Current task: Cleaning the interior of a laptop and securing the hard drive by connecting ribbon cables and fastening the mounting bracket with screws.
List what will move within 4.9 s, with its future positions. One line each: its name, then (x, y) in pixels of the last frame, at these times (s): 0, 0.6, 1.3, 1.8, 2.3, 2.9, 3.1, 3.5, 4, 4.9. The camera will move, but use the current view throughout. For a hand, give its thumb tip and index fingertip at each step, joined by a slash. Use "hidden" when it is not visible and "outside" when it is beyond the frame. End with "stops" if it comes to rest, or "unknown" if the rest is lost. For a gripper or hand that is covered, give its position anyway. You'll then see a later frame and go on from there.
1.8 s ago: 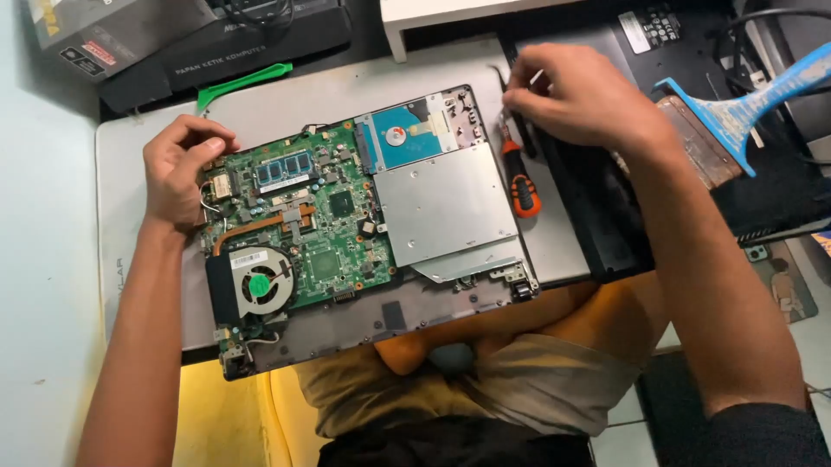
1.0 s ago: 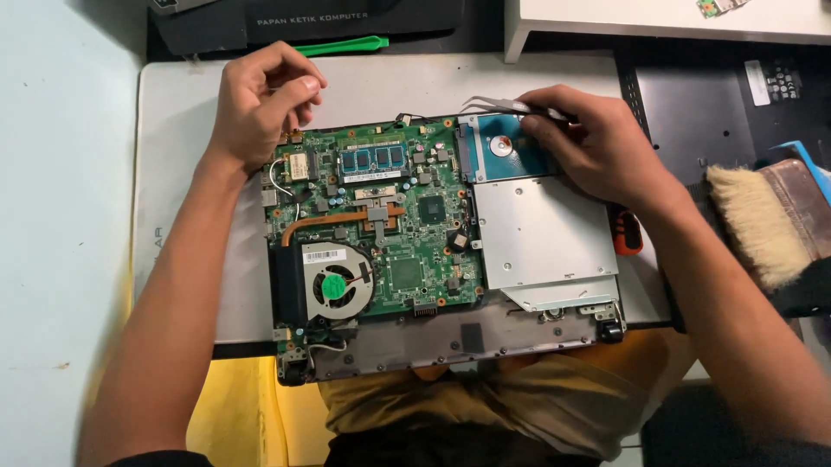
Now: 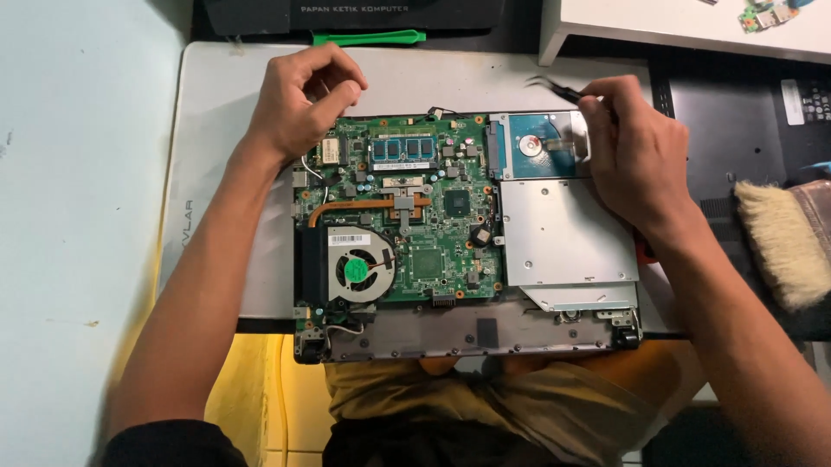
black curved tweezers: (571, 95) (609, 89) (603, 99) (474, 75) (465, 101) (466, 106) (466, 101) (464, 102) (463, 101) (464, 108)
left hand: (353, 91)/(361, 94) (388, 127)/(409, 108) (424, 119)/(440, 113) (404, 90)/(422, 96) (424, 115)/(420, 109) (420, 106)/(425, 112) (419, 106)/(421, 112) (420, 110)/(421, 115) stops
right hand: (592, 104)/(595, 101) (607, 89)/(613, 98) (597, 99)/(603, 104) (472, 79)/(463, 71) (470, 101)/(466, 97) (465, 102)/(462, 105) (468, 97)/(465, 96) (464, 100)/(460, 98) (465, 98)/(461, 97) (464, 105)/(459, 108)

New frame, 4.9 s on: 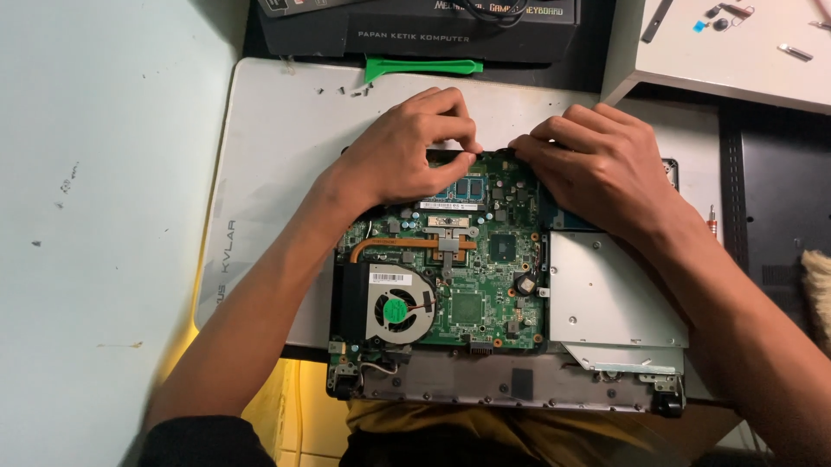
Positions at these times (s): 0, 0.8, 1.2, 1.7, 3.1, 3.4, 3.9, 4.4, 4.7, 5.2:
black curved tweezers: (519, 150) (519, 143) (506, 151) (511, 152) (526, 150) (539, 148) (536, 149) (537, 148) (515, 151) (506, 155)
left hand: (472, 154)/(470, 158) (474, 159)/(475, 160) (467, 152)/(470, 156) (471, 156)/(472, 155) (472, 158)/(480, 158) (473, 159)/(479, 159) (471, 156)/(479, 159) (460, 147)/(483, 142) (461, 152)/(473, 156) (459, 153)/(469, 158)
right hand: (519, 148)/(514, 150) (521, 142)/(516, 137) (511, 153)/(502, 149) (515, 146)/(515, 153) (528, 146)/(532, 152) (540, 144)/(543, 149) (534, 145)/(540, 152) (538, 144)/(539, 146) (517, 159)/(514, 149) (518, 158)/(503, 158)

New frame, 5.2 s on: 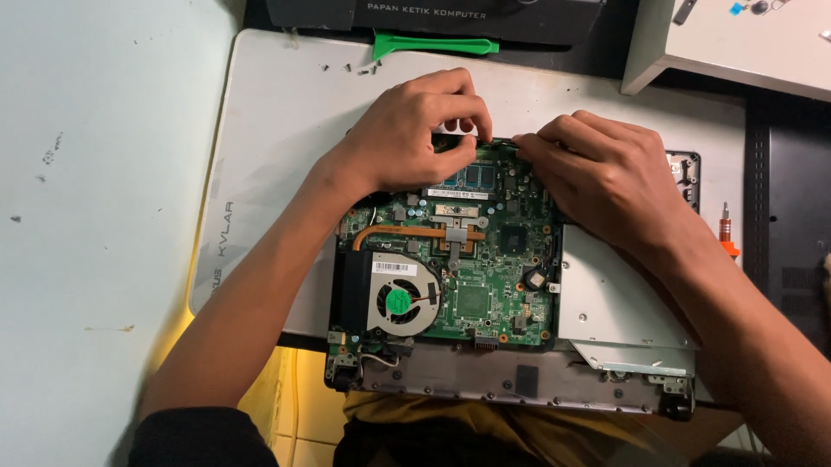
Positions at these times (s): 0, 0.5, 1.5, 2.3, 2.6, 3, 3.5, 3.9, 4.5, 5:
black curved tweezers: (519, 143) (523, 142) (547, 133) (542, 143) (546, 140) (565, 139) (566, 140) (566, 142) (549, 137) (561, 133)
left hand: (471, 140)/(481, 145) (477, 143)/(480, 148) (475, 147)/(477, 152) (478, 147)/(493, 148) (479, 148)/(491, 148) (478, 148)/(492, 147) (478, 148)/(494, 148) (488, 171)/(513, 146) (485, 172)/(507, 146) (487, 169)/(506, 145)
right hand: (532, 147)/(517, 146) (527, 152)/(524, 143) (540, 147)/(537, 130) (546, 140)/(546, 150) (547, 142)/(544, 139) (566, 137)/(560, 136) (568, 136)/(565, 139) (571, 140)/(570, 144) (547, 137)/(544, 136) (558, 133)/(557, 129)

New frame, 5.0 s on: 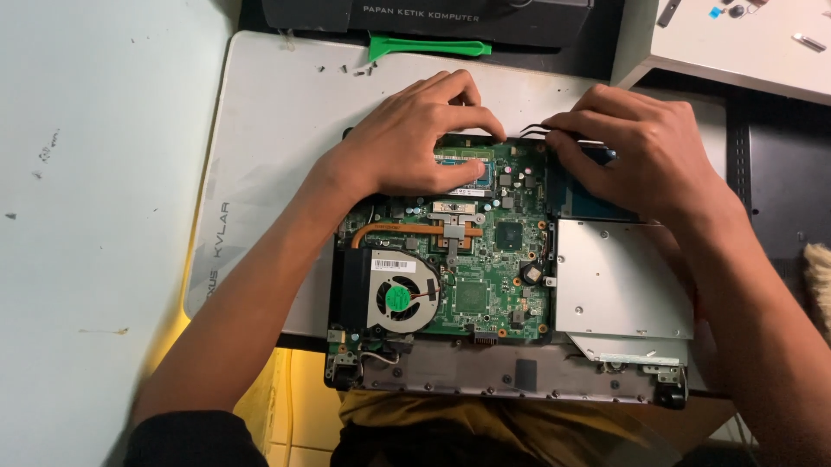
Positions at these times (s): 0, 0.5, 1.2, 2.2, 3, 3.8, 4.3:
black curved tweezers: (552, 131) (542, 135) (541, 138) (519, 140) (515, 140) (550, 125) (543, 137)
left hand: (481, 166)/(499, 143) (481, 168)/(501, 146) (480, 168)/(503, 141) (479, 169)/(479, 141) (479, 170)/(477, 142) (479, 169)/(492, 120) (481, 168)/(503, 143)
right hand: (549, 131)/(548, 127) (539, 133)/(538, 134) (540, 132)/(543, 138) (520, 140)/(513, 141) (523, 136)/(516, 137) (548, 123)/(546, 121) (547, 134)/(542, 135)

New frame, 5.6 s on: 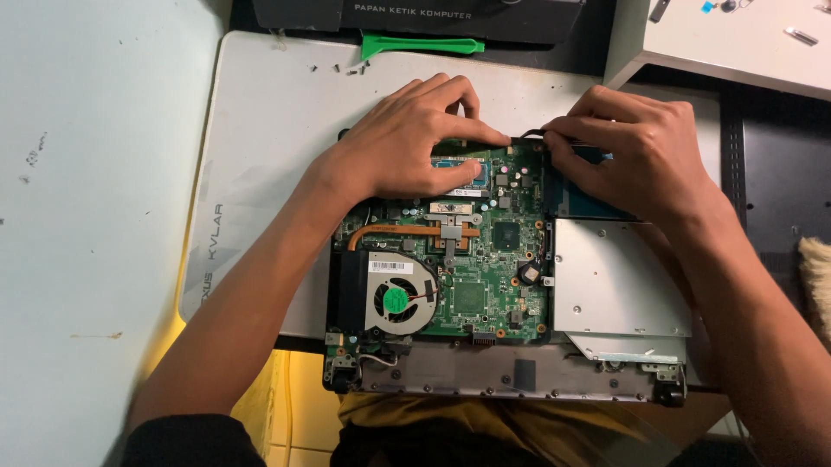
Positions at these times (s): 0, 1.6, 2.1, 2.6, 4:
black curved tweezers: (548, 134) (609, 105) (598, 109) (604, 104) (654, 133)
opened laptop with exposed motherboard: (508, 265) (508, 265) (508, 265) (508, 265) (490, 256)
right hand: (549, 124)/(554, 137) (602, 102)/(610, 102) (609, 106)/(615, 104) (613, 101)/(615, 100) outside

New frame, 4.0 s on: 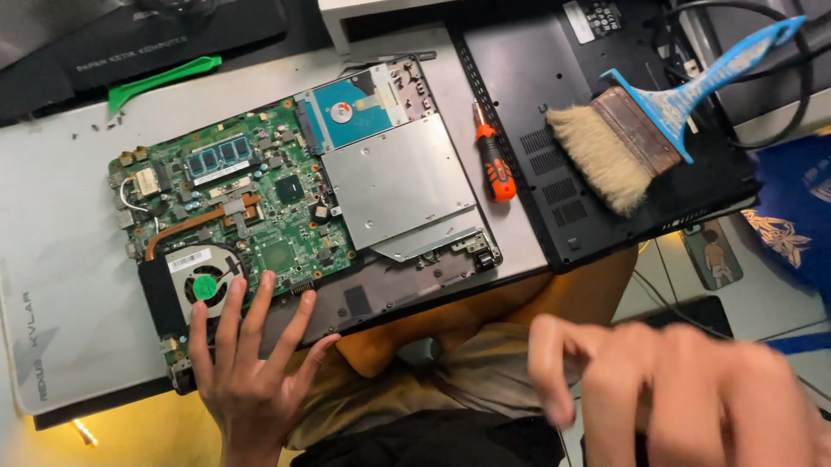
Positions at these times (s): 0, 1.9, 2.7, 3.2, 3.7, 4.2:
small circuit board with white ribbon cable: hidden hidden (396, 17) (390, 78) (381, 109) (382, 110)
left hand: (335, 333)/(310, 294) (329, 332)/(324, 296) (286, 259)/(274, 245) (283, 108)/(287, 99) (308, 145)/(302, 124) (306, 143)/(298, 133)
right hand: outside (557, 8)/(592, 17) (433, 25)/(441, 1) (434, 94)/(426, 66) (424, 125)/(411, 98) (423, 113)/(414, 89)

